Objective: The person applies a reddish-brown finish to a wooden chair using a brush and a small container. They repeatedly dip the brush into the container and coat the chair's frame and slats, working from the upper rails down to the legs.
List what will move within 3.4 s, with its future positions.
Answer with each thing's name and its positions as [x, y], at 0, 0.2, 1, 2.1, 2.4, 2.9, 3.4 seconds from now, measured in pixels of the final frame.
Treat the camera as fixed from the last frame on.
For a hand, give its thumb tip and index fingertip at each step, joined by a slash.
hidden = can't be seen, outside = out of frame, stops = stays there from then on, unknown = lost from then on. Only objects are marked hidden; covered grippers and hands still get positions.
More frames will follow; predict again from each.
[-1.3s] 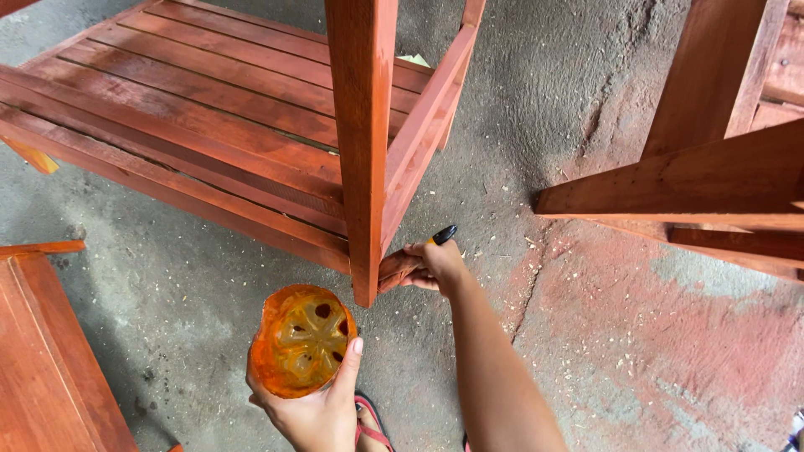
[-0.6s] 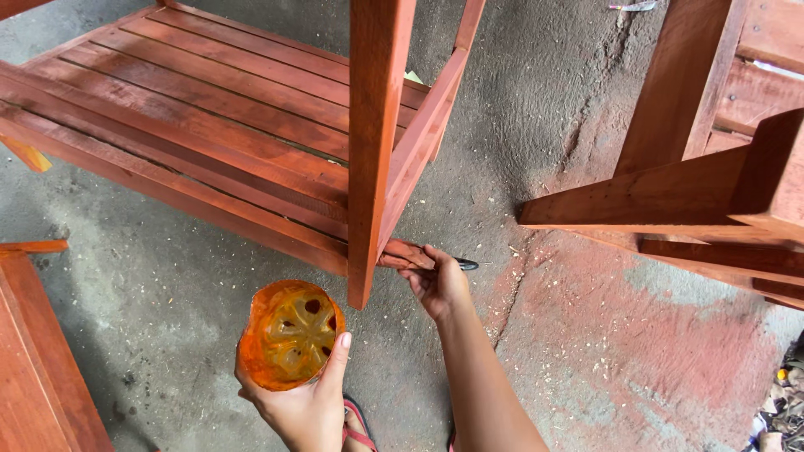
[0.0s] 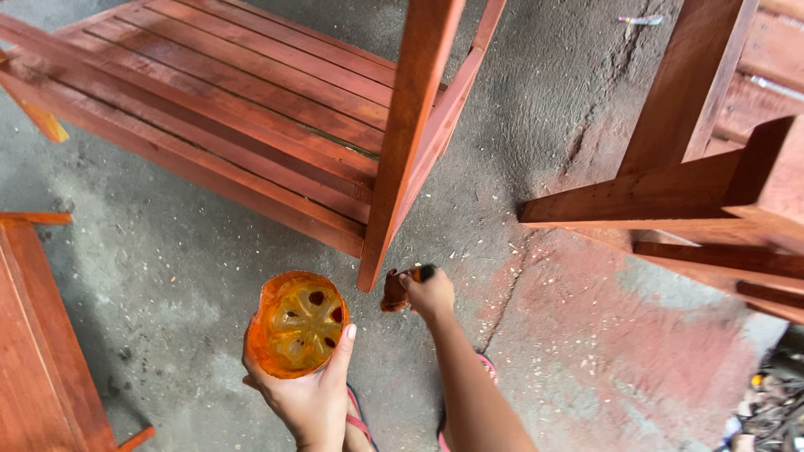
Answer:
orange-stained plastic container: [299, 324] [291, 331] outside hidden hidden hidden hidden
paintbrush with yellow and black handle: [406, 284] [441, 294] hidden hidden hidden hidden hidden
left hand: [347, 332]/[260, 326] [347, 337]/[251, 331] outside unknown
right hand: [399, 272]/[410, 274] [443, 283]/[448, 276] unknown

